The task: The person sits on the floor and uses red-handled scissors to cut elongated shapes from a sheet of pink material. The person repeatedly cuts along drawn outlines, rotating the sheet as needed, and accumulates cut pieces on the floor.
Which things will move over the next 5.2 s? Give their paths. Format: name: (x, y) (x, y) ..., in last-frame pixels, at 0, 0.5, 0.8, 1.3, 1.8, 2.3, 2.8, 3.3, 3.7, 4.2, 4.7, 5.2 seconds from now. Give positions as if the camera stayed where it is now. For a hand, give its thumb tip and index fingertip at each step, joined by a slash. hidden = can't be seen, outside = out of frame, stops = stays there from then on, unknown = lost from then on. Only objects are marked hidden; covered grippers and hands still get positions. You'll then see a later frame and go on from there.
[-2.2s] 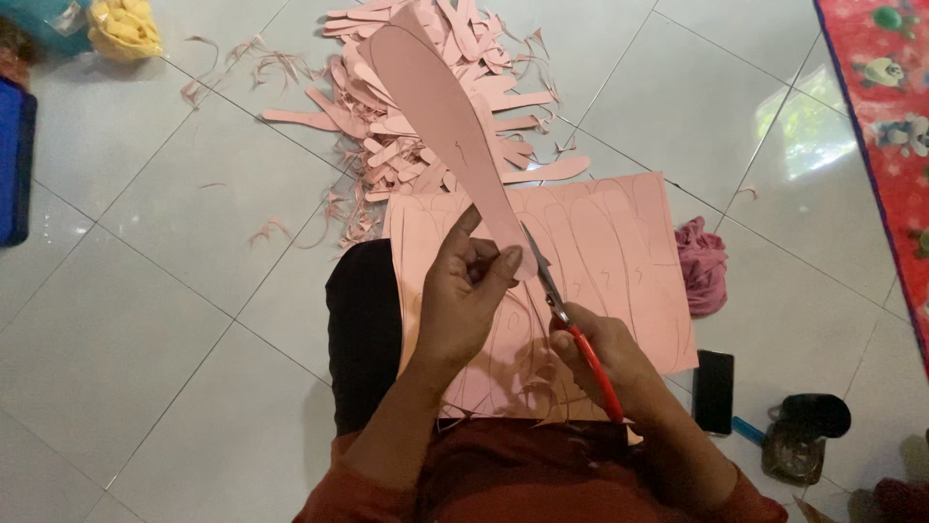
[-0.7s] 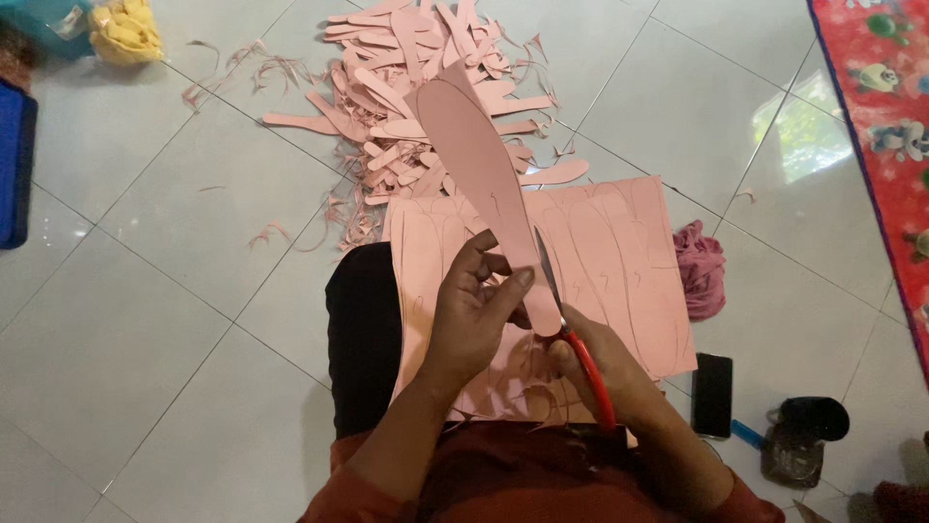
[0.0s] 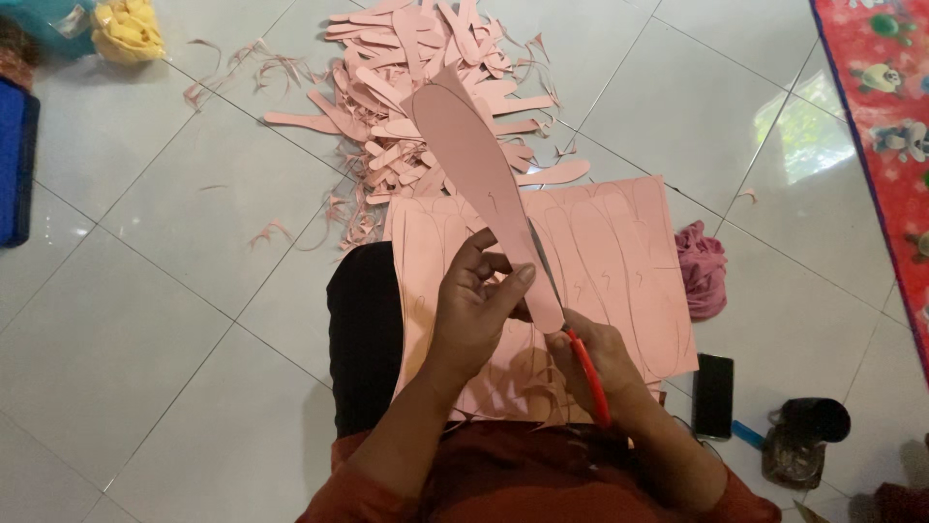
red-handled scissors: (566, 328) (560, 317) (561, 319) (556, 303) (557, 292) (557, 300) (561, 315) (560, 315) (558, 301) (559, 309) (558, 317) (568, 314)
elongated pink cutout: (489, 196) (503, 221) (500, 220) (499, 217) (509, 222) (522, 273) (527, 285) (529, 289) (511, 294) (525, 316) (526, 317) (530, 331)
left hand: (526, 269)/(512, 230) (523, 263)/(509, 229) (520, 262)/(507, 228) (521, 259)/(506, 227) (529, 265)/(513, 232) (512, 248)/(497, 220) (519, 257)/(509, 227) (520, 264)/(507, 228) (506, 252)/(506, 254) (522, 269)/(514, 234) (518, 270)/(507, 234) (530, 281)/(524, 241)
right hand: (551, 331)/(543, 328) (549, 341)/(531, 305) (546, 337)/(535, 306) (544, 334)/(525, 280) (529, 324)/(528, 281) (531, 327)/(527, 289) (543, 329)/(532, 300) (539, 329)/(528, 304) (544, 320)/(535, 320) (546, 326)/(540, 320) (543, 329)/(532, 315) (553, 321)/(539, 318)

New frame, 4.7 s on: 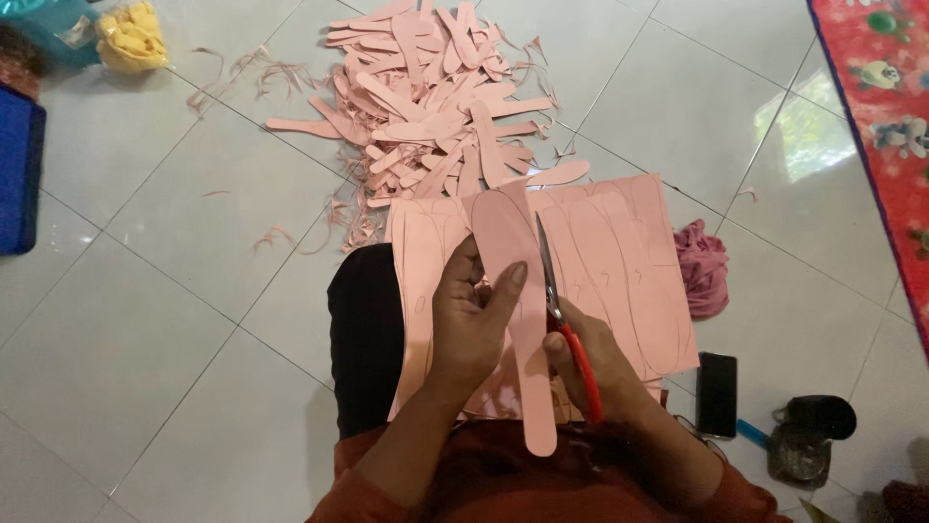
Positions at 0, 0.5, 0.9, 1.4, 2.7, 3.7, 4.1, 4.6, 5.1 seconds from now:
red-handled scissors: (559, 317) (569, 314) (571, 310) (573, 304) (588, 298) (600, 274) (596, 271) (551, 300) (557, 306)
elongated pink cutout: (527, 317) (531, 331) (527, 332) (523, 338) (503, 347) (494, 363) (453, 291) (413, 267) (418, 269)
left hand: (518, 270)/(507, 234) (531, 280)/(524, 241) (529, 286)/(524, 246) (534, 292)/(533, 251) (530, 310)/(533, 258) (530, 323)/(542, 289) (550, 282)/(562, 276) (505, 262)/(510, 256) (513, 264)/(522, 257)
right hand: (544, 329)/(534, 315) (554, 320)/(541, 318) (559, 323)/(549, 322) (562, 317)/(550, 320) (577, 311)/(573, 318) (574, 294)/(575, 305) (561, 284)/(554, 314) (553, 325)/(517, 298) (559, 327)/(532, 333)

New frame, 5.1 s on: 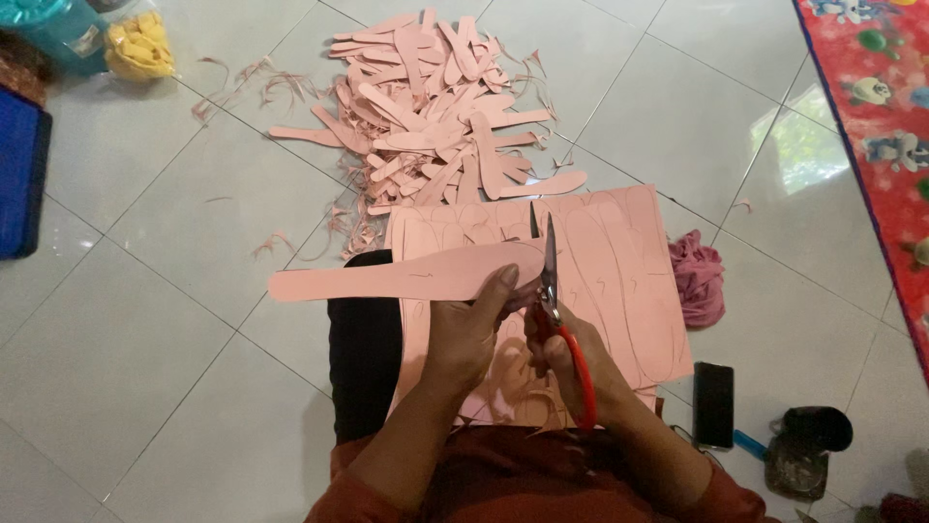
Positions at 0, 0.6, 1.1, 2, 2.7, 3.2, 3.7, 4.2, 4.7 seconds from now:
red-handled scissors: (553, 314) (549, 316) (554, 319) (556, 318) (557, 324) (555, 324) (573, 300) (570, 299) (569, 287)
elongated pink cutout: (417, 276) (406, 245) (413, 242) (436, 197) (451, 189) (458, 192) (493, 196) hidden hidden
left hand: (511, 272)/(519, 265) (509, 263)/(478, 224) (518, 271)/(496, 244) (518, 269)/(496, 244) (519, 282)/(501, 249) (514, 284)/(497, 251) (516, 275)/(503, 251) (557, 287)/(494, 220) (549, 280)/(506, 232)
right hand: (555, 335)/(529, 341) (541, 348)/(524, 326) (554, 342)/(538, 339) (555, 343)/(534, 333) (548, 344)/(547, 345) (548, 341)/(556, 353) (561, 312)/(559, 329) (557, 311)/(554, 325) (563, 295)/(551, 313)

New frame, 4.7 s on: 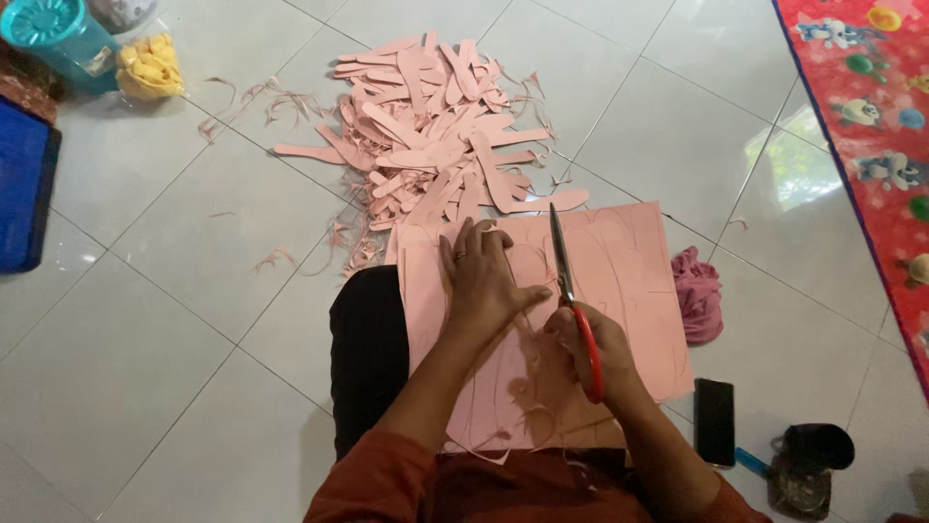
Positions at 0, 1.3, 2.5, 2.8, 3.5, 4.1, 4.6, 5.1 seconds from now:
red-handled scissors: (569, 302) (610, 290) (523, 364) (534, 357) (541, 352) (545, 348) (553, 344) (561, 341)
pink sheet with drawn outlines: (586, 288) (476, 228) (356, 126) (430, 147) (467, 168) (463, 168) (484, 171) (514, 182)
left hand: (548, 295)/(506, 248) (369, 191)/(364, 171) (429, 252)/(364, 218) (458, 262)/(405, 216) (489, 286)/(428, 240) (488, 282)/(463, 246) (502, 286)/(476, 246) (514, 295)/(490, 248)
right hand: (562, 310)/(551, 329) (558, 307)/(575, 300) (512, 397)/(499, 364) (524, 393)/(506, 365) (531, 375)/(531, 379) (537, 362)/(536, 381) (541, 352)/(541, 382) (560, 348)/(541, 373)

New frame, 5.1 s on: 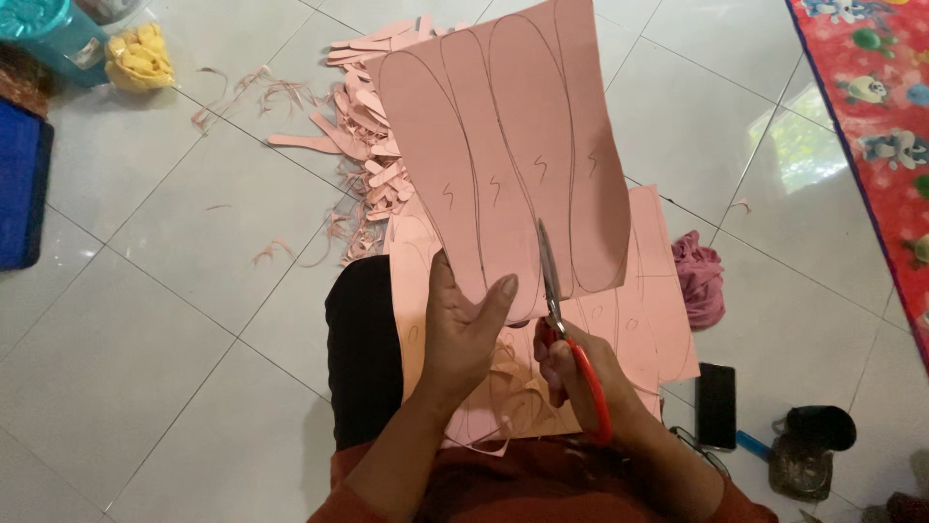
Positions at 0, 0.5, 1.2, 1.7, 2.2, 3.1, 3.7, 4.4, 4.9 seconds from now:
pink sheet with drawn outlines: (508, 167) (514, 174) (486, 198) (486, 211) (502, 223) (486, 240) (512, 263) (500, 275) (515, 296)
left hand: (511, 283)/(486, 235) (515, 287)/(491, 244) (479, 256)/(461, 221) (480, 276)/(451, 227) (496, 286)/(467, 235) (463, 254)/(450, 223) (492, 281)/(484, 256) (474, 259)/(464, 239) (499, 274)/(491, 248)
right hand: (559, 335)/(540, 360) (567, 331)/(541, 360) (548, 338)/(542, 363) (565, 345)/(549, 381) (563, 341)/(551, 373) (543, 365)/(546, 371) (548, 355)/(528, 342) (555, 355)/(539, 345) (544, 352)/(531, 328)

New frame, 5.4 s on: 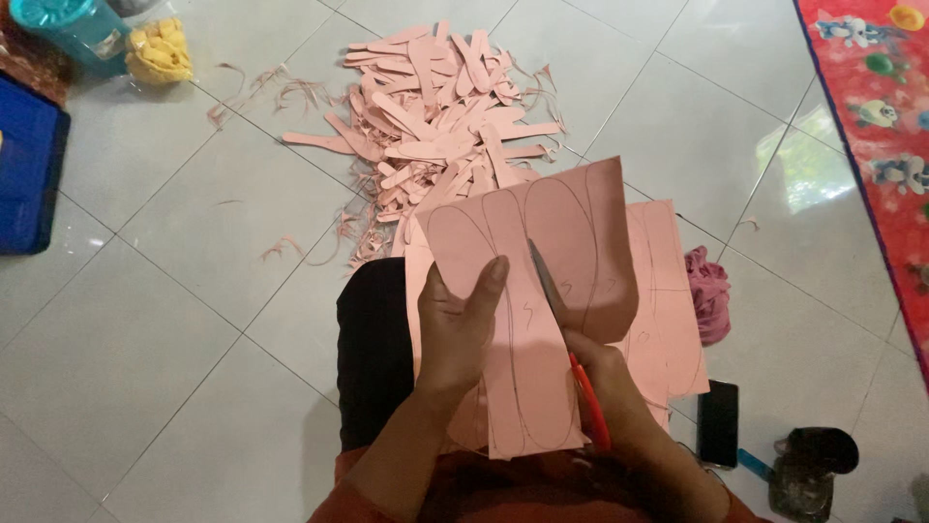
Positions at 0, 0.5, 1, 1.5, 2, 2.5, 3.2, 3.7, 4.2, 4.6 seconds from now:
red-handled scissors: (572, 354) (577, 347) (577, 336) (578, 335) (576, 342) (578, 346) (577, 325) (569, 298) (539, 262) (592, 282)
pink sheet with drawn outlines: (520, 302) (533, 322) (540, 337) (540, 336) (535, 342) (535, 340) (541, 360) (528, 347) (505, 320) (475, 318)
pink sheet piece with two outlines: hidden hidden hidden hidden hidden hidden hidden (603, 263) (564, 240) (541, 246)
left hand: (499, 263)/(494, 247) (517, 279)/(514, 258) (526, 289)/(520, 267) (525, 291)/(521, 271) (512, 273)/(511, 254) (516, 272)/(515, 252) (526, 285)/(525, 261) (514, 267)/(513, 247) (484, 236)/(474, 217) (449, 239)/(452, 222)
right hand: (543, 368)/(535, 339) (545, 358)/(536, 348) (551, 353)/(543, 340) (554, 352)/(544, 332) (549, 362)/(542, 336) (542, 377)/(543, 340) (557, 334)/(549, 334) (558, 311)/(553, 321) (535, 271)/(551, 303) (618, 273)/(538, 298)

